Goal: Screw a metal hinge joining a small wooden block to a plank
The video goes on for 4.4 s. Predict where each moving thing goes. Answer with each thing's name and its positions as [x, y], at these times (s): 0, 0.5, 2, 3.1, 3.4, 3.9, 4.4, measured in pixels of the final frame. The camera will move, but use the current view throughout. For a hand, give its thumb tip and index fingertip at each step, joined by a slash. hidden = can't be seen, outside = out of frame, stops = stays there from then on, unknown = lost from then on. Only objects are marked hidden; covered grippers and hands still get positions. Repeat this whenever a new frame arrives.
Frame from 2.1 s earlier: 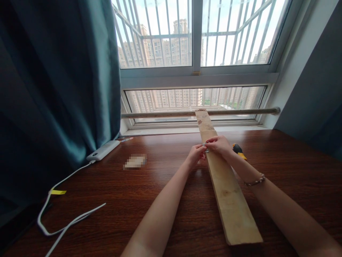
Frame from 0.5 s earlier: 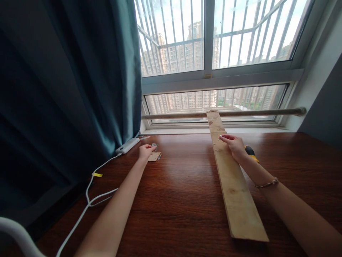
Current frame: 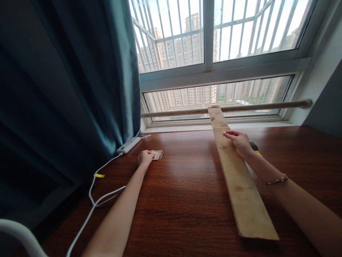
small metal screw: [224, 133] [211, 139] [198, 161] hidden hidden hidden hidden
left hand: [156, 154]/[153, 155] [176, 144]/[176, 143] [201, 162]/[207, 164] [164, 154]/[164, 154] stops
right hand: [223, 134]/[225, 133] [211, 140]/[211, 139] [198, 159]/[199, 165] [190, 200]/[189, 200] [189, 227]/[195, 227] [190, 243]/[198, 240] [190, 246]/[200, 242]

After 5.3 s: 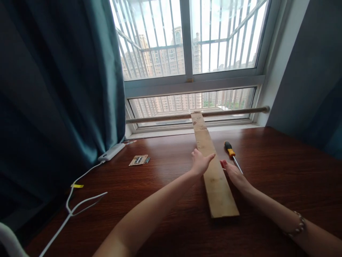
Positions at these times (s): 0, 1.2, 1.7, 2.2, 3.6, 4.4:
long wooden plank: hidden [136, 145] [126, 149] [117, 153] stops
black and yellow screwdriver: [231, 153] [231, 153] [231, 154] [222, 153] [150, 166] [147, 165]
right hand: [223, 161]/[214, 164] [226, 162]/[229, 161] [232, 166]/[237, 166] [229, 162]/[229, 163] [212, 178]/[209, 191] [211, 181]/[209, 193]

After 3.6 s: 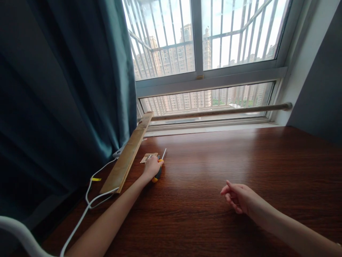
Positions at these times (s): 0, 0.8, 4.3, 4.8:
left hand: [162, 161]/[159, 165] [161, 166]/[156, 162] [217, 207]/[226, 199] [217, 208]/[227, 200]

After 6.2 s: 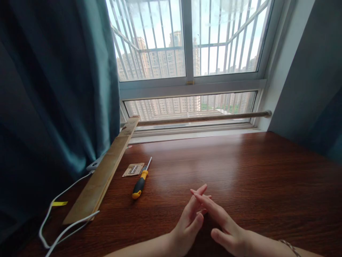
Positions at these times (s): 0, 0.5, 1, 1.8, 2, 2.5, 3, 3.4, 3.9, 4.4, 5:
left hand: [201, 217]/[205, 190] [212, 227]/[216, 212] [208, 215]/[217, 214] [208, 216]/[218, 217] [210, 217]/[220, 217] [210, 216]/[219, 217] [210, 218]/[219, 218] [210, 217]/[218, 216] [210, 218]/[218, 217] [209, 215]/[218, 215] [207, 210]/[215, 209]
right hand: [212, 236]/[199, 197] [211, 253]/[194, 210] [208, 250]/[192, 210] [207, 249]/[192, 211] [206, 250]/[191, 213] [206, 247]/[191, 211] [205, 246]/[191, 212] [205, 244]/[191, 211] [205, 245]/[191, 211] [205, 243]/[192, 209] [204, 234]/[192, 205]

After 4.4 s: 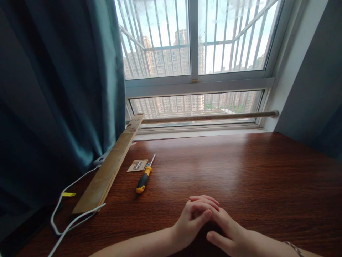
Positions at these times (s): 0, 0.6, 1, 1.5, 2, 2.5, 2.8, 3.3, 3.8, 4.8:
left hand: [212, 212]/[221, 212] [210, 207]/[218, 207] [209, 207]/[218, 208] [209, 207]/[217, 207] [210, 207]/[218, 207] [209, 206]/[217, 207] [209, 206]/[218, 206] [209, 206]/[217, 207] [209, 205]/[217, 206] [215, 215]/[217, 207]
right hand: [207, 239]/[194, 206] [206, 231]/[195, 202] [206, 231]/[194, 202] [206, 231]/[194, 202] [205, 231]/[195, 202] [206, 230]/[195, 202] [206, 230]/[195, 202] [205, 229]/[194, 201] [206, 229]/[195, 201] [206, 232]/[195, 201]

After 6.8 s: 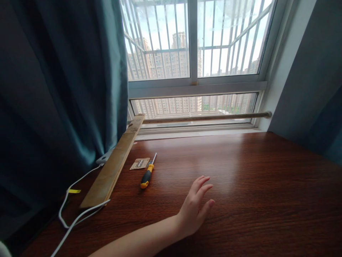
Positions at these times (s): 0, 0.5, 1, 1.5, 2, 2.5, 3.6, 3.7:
black and yellow screwdriver: [150, 168] [150, 168] [150, 168] [152, 163] [151, 163] [168, 163] [259, 163] [259, 164]
left hand: [210, 203]/[214, 188] [211, 204]/[214, 190] [200, 195]/[200, 191] [163, 166]/[161, 166] [152, 168]/[151, 168] [170, 162]/[170, 166] [194, 185]/[196, 185] [194, 185]/[196, 186]

